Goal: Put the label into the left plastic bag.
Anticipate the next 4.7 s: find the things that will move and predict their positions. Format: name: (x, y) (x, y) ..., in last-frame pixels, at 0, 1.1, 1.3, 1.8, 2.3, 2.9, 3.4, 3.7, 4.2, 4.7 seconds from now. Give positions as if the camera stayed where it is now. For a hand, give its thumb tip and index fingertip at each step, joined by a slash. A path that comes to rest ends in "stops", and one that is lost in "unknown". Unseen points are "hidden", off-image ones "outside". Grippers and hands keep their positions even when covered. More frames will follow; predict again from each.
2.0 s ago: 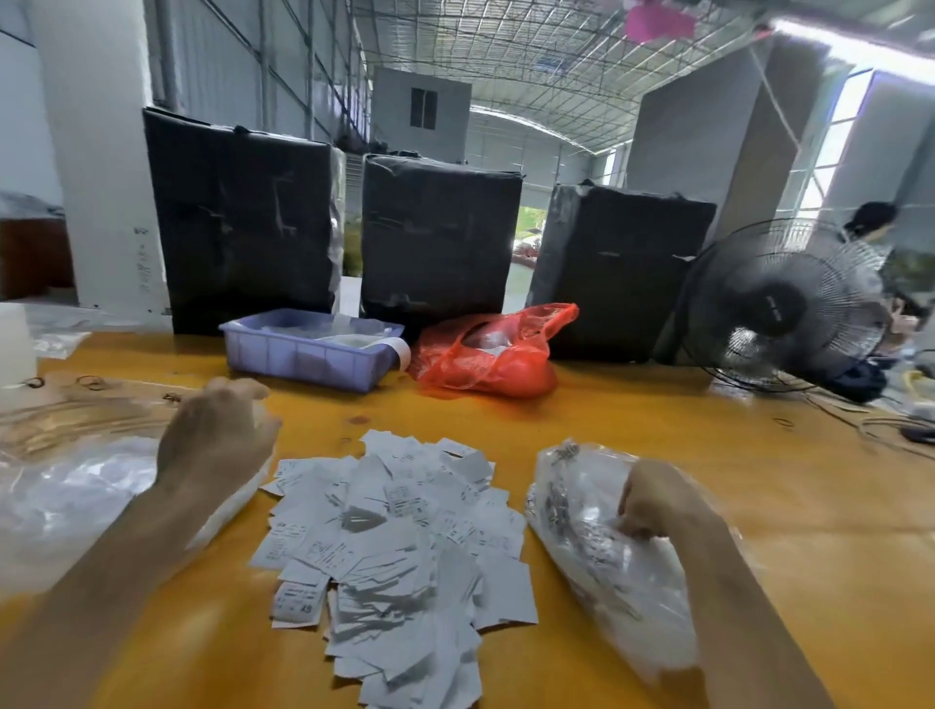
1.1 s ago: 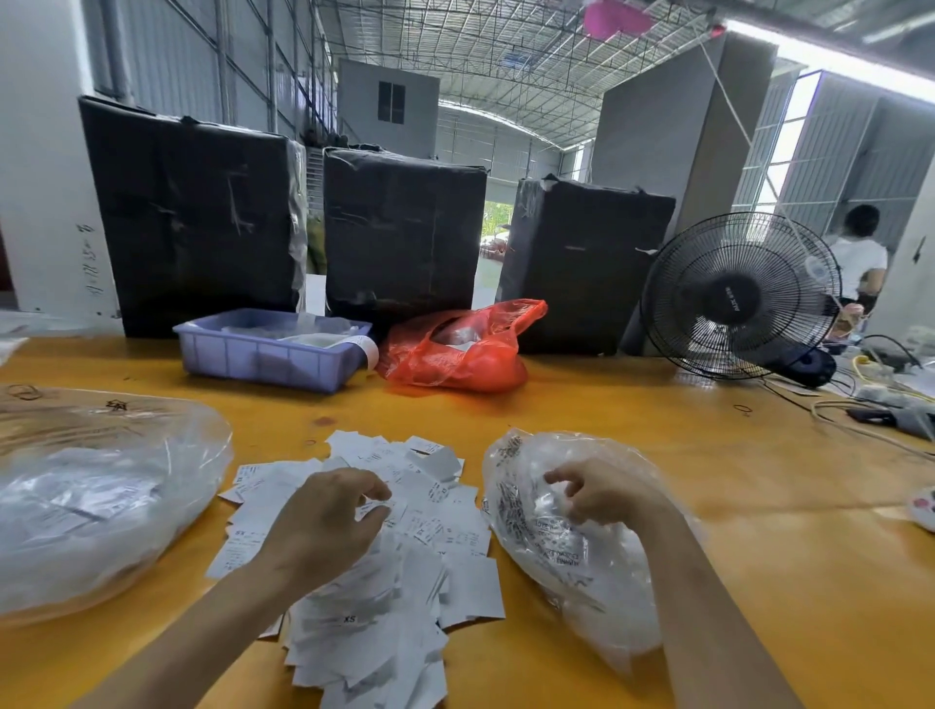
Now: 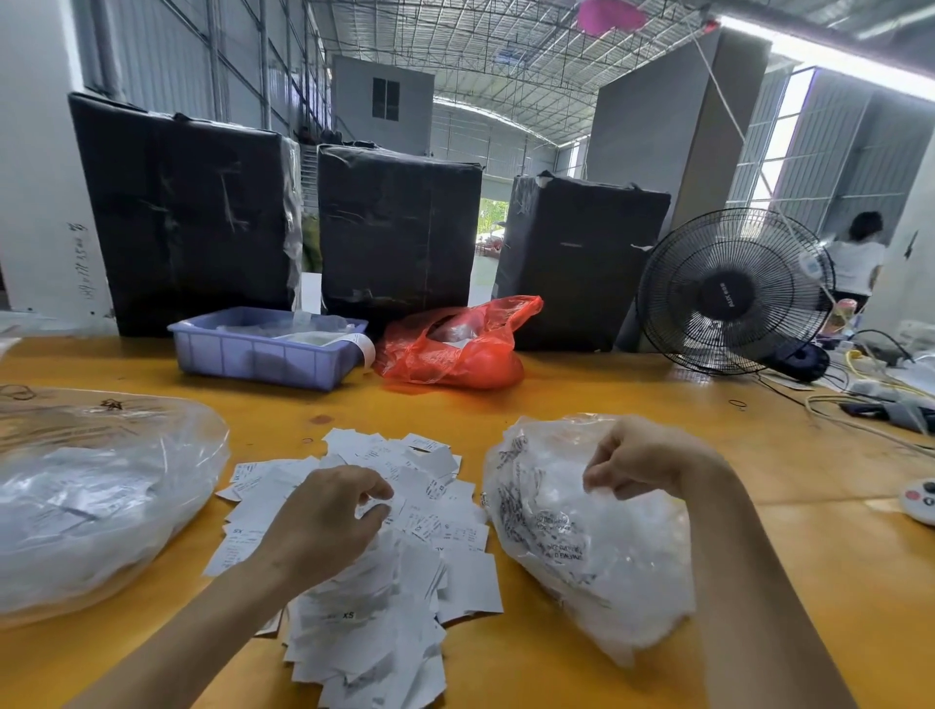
small clear plastic pouch: hidden hidden hidden (468, 427) (374, 447) (383, 465) (301, 452) (297, 452) (297, 439) (323, 469)
left hand: (387, 497)/(395, 483) (389, 499)/(395, 486) (390, 498)/(396, 485) (404, 418)/(438, 450) (381, 438)/(374, 449) (395, 476)/(390, 452) (320, 427)/(296, 434) (316, 437)/(279, 444) (311, 428)/(289, 439) (339, 450)/(323, 458)
right hand: (583, 479)/(585, 483) (593, 491)/(597, 504) (594, 481)/(601, 491) (466, 412)/(464, 413) (368, 466)/(375, 476) (372, 458)/(386, 476) (375, 491)/(370, 475) (310, 508)/(326, 473) (376, 480)/(364, 470) (395, 502)/(401, 458)

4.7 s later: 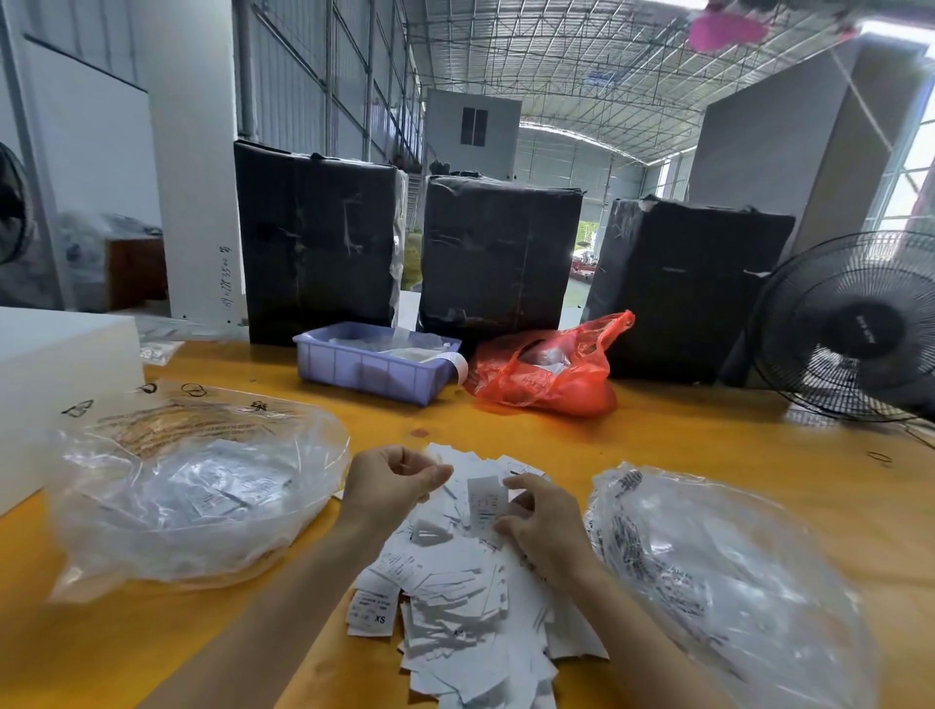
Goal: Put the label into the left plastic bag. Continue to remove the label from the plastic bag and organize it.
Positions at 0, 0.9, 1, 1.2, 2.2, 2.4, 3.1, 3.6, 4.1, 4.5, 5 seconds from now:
small clear plastic pouch: (435, 484) (454, 508) (455, 511) (457, 514) (464, 514) (463, 515) (464, 506) (466, 503) (471, 498) (467, 496) (469, 491)
white printed size label: (488, 501) (506, 468) (516, 454) (544, 438) (519, 460) (517, 460) (515, 479) (513, 471) (521, 455) (524, 455) (515, 466)
left hand: (451, 467)/(435, 473) (477, 485)/(474, 486) (485, 488)/(481, 488) (501, 495)/(492, 494) (503, 493)/(495, 494) (502, 489)/(497, 492) (491, 475)/(494, 487) (490, 461)/(497, 482) (493, 467)/(496, 478) (489, 463)/(494, 477) (484, 458)/(489, 473)
right hand: (495, 524)/(501, 481) (519, 456)/(515, 443) (521, 448)/(518, 436) (523, 437)/(533, 419) (505, 445)/(514, 444) (501, 444)/(513, 444) (501, 468)/(515, 469) (521, 459)/(518, 465) (521, 445)/(524, 447) (523, 444)/(528, 446) (518, 456)/(522, 459)

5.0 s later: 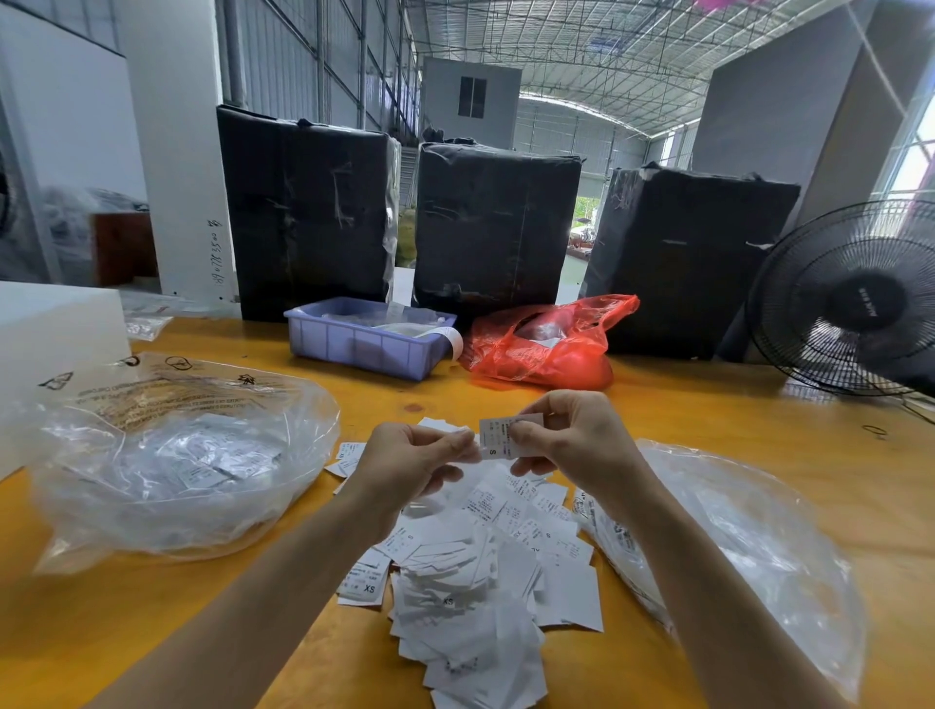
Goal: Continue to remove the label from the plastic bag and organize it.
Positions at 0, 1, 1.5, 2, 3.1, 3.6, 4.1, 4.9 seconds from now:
small clear plastic pouch: (459, 462) (449, 473) (461, 471) (401, 438) hidden hidden hidden hidden
white printed size label: (505, 437) (451, 473) (461, 473) (401, 440) hidden hidden hidden hidden
small clear plastic pouch: hidden hidden hidden hidden hidden (589, 439) (497, 463) (493, 455)
left hand: (474, 430)/(479, 444) (464, 429)/(466, 447) (469, 424)/(472, 451) (399, 438)/(392, 438) (471, 484)/(467, 454) (538, 445)/(520, 444) (488, 438)/(487, 446) (514, 488)/(488, 443)
right hand: (508, 427)/(513, 430) (463, 452)/(470, 415) (478, 451)/(478, 448) (485, 451)/(489, 436) (682, 532)/(687, 526) (586, 452)/(602, 446) (503, 443)/(501, 446) (497, 445)/(491, 446)

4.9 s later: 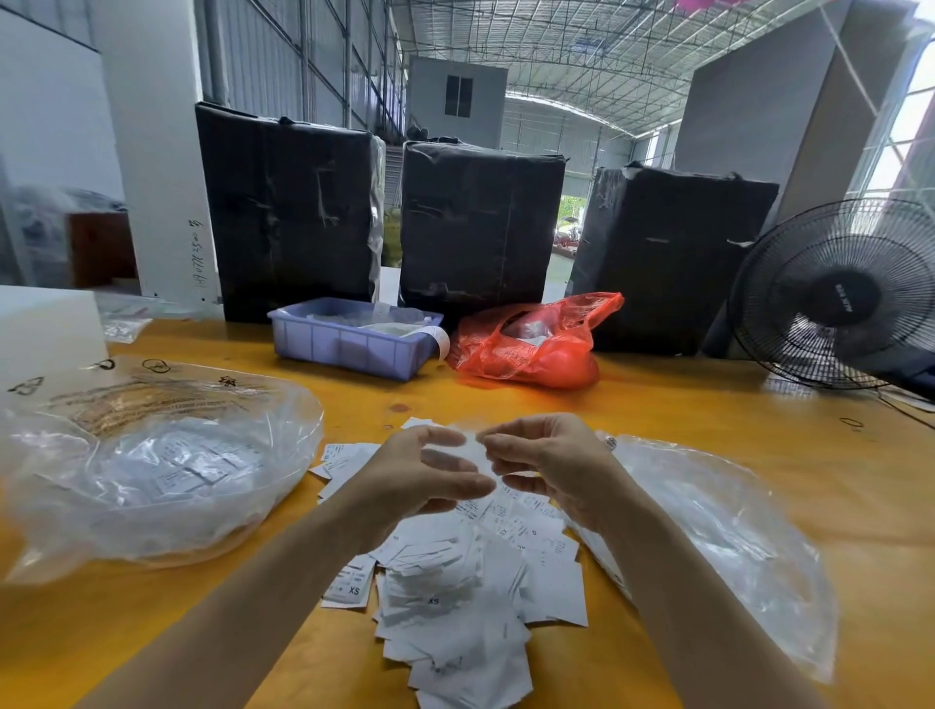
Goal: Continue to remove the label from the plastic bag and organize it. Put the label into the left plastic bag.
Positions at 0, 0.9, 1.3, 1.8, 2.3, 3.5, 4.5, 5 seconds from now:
small clear plastic pouch: (478, 453) (423, 474) (424, 485) (426, 487) (424, 482) (428, 488) (441, 492) (446, 496)
white printed size label: hidden hidden (469, 476) (479, 496) (487, 456) (496, 418) (492, 424) (487, 424)
left hand: (498, 486)/(473, 442) (439, 456)/(418, 451) (442, 466)/(421, 454) (447, 472)/(430, 462) (441, 456)/(438, 465) (475, 467)/(469, 467) (477, 470)/(478, 473) (481, 476)/(484, 480)
right hand: (481, 443)/(476, 444) (457, 495)/(480, 458) (482, 486)/(485, 483) (460, 509)/(471, 472) (495, 447)/(500, 439) (496, 414)/(496, 402) (492, 419)/(491, 409) (489, 418)/(489, 410)

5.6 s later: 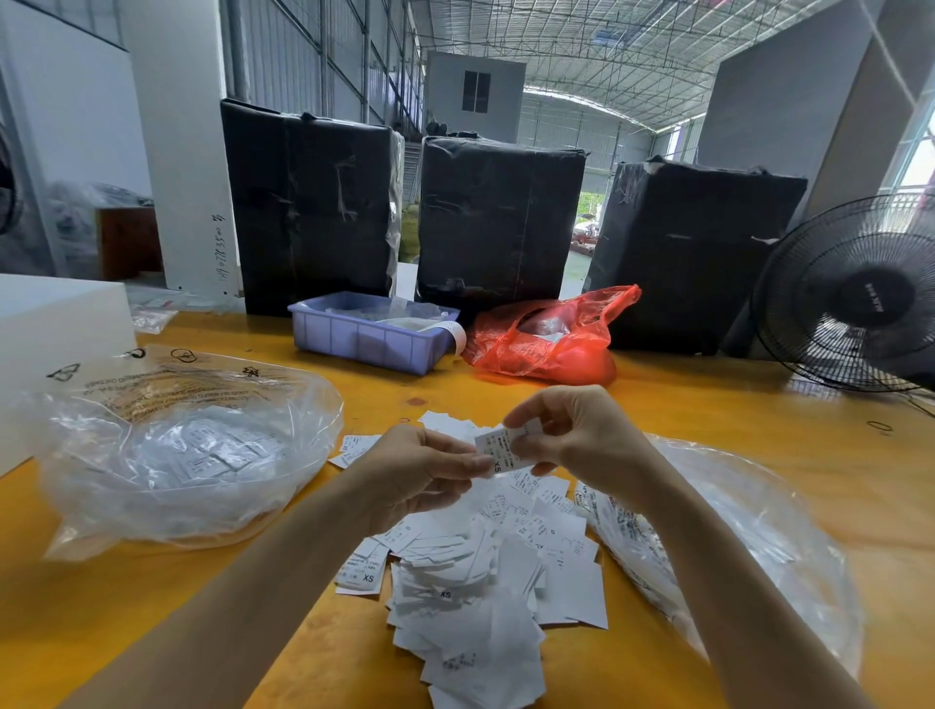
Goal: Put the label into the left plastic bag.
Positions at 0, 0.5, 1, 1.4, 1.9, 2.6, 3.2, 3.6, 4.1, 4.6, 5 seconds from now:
small clear plastic pouch: (465, 481) (466, 458) (463, 458) (468, 463) (469, 457) (208, 417) hidden hidden hidden hidden hidden
white printed size label: (505, 446) (495, 442) (463, 460) (468, 465) (469, 460) (208, 417) hidden hidden hidden hidden hidden
small clear plastic pouch: hidden hidden hidden hidden hidden hidden hidden (667, 459) (519, 418) (492, 427) (466, 434)
left hand: (493, 468)/(489, 469) (477, 415)/(484, 447) (473, 411)/(478, 440) (475, 407)/(490, 429) (474, 429)/(470, 445) (198, 416)/(217, 407) (389, 421)/(379, 385) (489, 463)/(495, 448) (521, 416)/(542, 435) (494, 425)/(483, 438) (464, 403)/(453, 405)
right hand: (507, 446)/(503, 427) (506, 435)/(507, 421) (480, 431)/(483, 443) (478, 444)/(483, 442) (484, 441)/(484, 439) (616, 437)/(624, 450) (669, 520)/(668, 506) (666, 448)/(669, 439) (536, 403)/(538, 379) (500, 420)/(493, 414) (502, 447)/(497, 447)

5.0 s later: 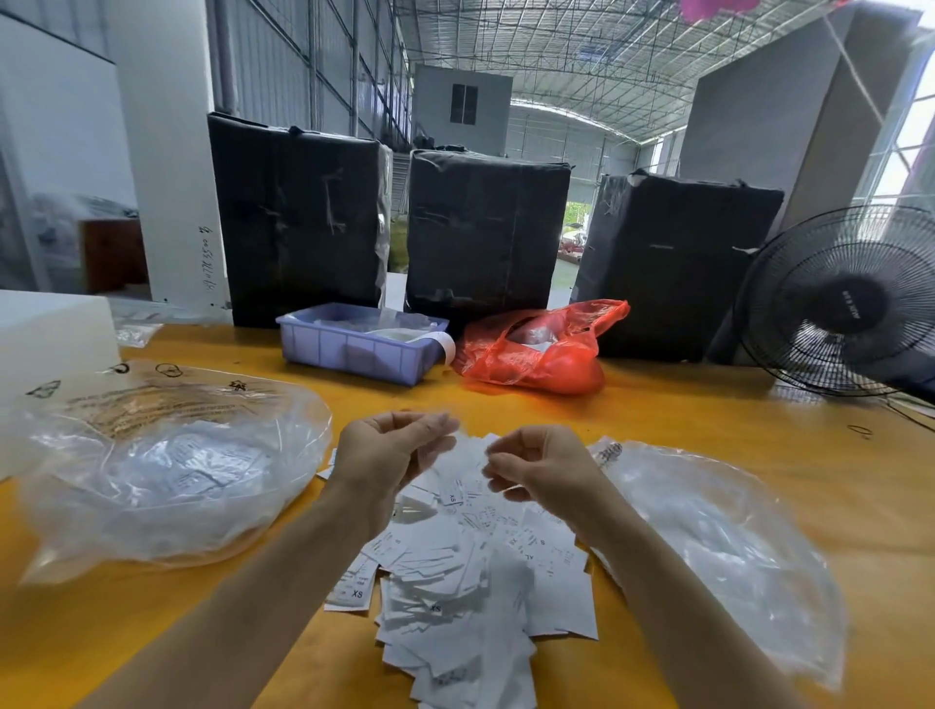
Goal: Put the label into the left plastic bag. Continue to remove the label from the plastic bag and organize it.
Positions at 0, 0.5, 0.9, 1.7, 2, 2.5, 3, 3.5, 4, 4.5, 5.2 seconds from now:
small clear plastic pouch: (454, 446) (430, 448) (441, 468) (447, 479) (445, 483) (450, 488) (448, 491) (447, 487) (466, 471) (442, 465) (465, 463)
white printed size label: hidden hidden (538, 505) (492, 439) (493, 432) (502, 414) (499, 416) (493, 427) (477, 462) (444, 467) (465, 466)
left hand: (451, 415)/(441, 417) (442, 436)/(426, 435) (454, 452)/(438, 450) (459, 446)/(460, 457) (459, 447)/(460, 458) (473, 458)/(475, 466) (477, 461)/(478, 468) (476, 451)/(479, 463) (471, 436)/(477, 466) (446, 414)/(463, 437) (464, 449)/(462, 463)
right hand: (490, 458)/(486, 459) (522, 521)/(534, 485) (529, 499)/(532, 504) (499, 461)/(480, 441) (496, 431)/(487, 441) (497, 420)/(497, 415) (491, 421)/(494, 414) (487, 435)/(492, 431) (478, 446)/(470, 457) (465, 449)/(461, 426) (484, 443)/(484, 447)

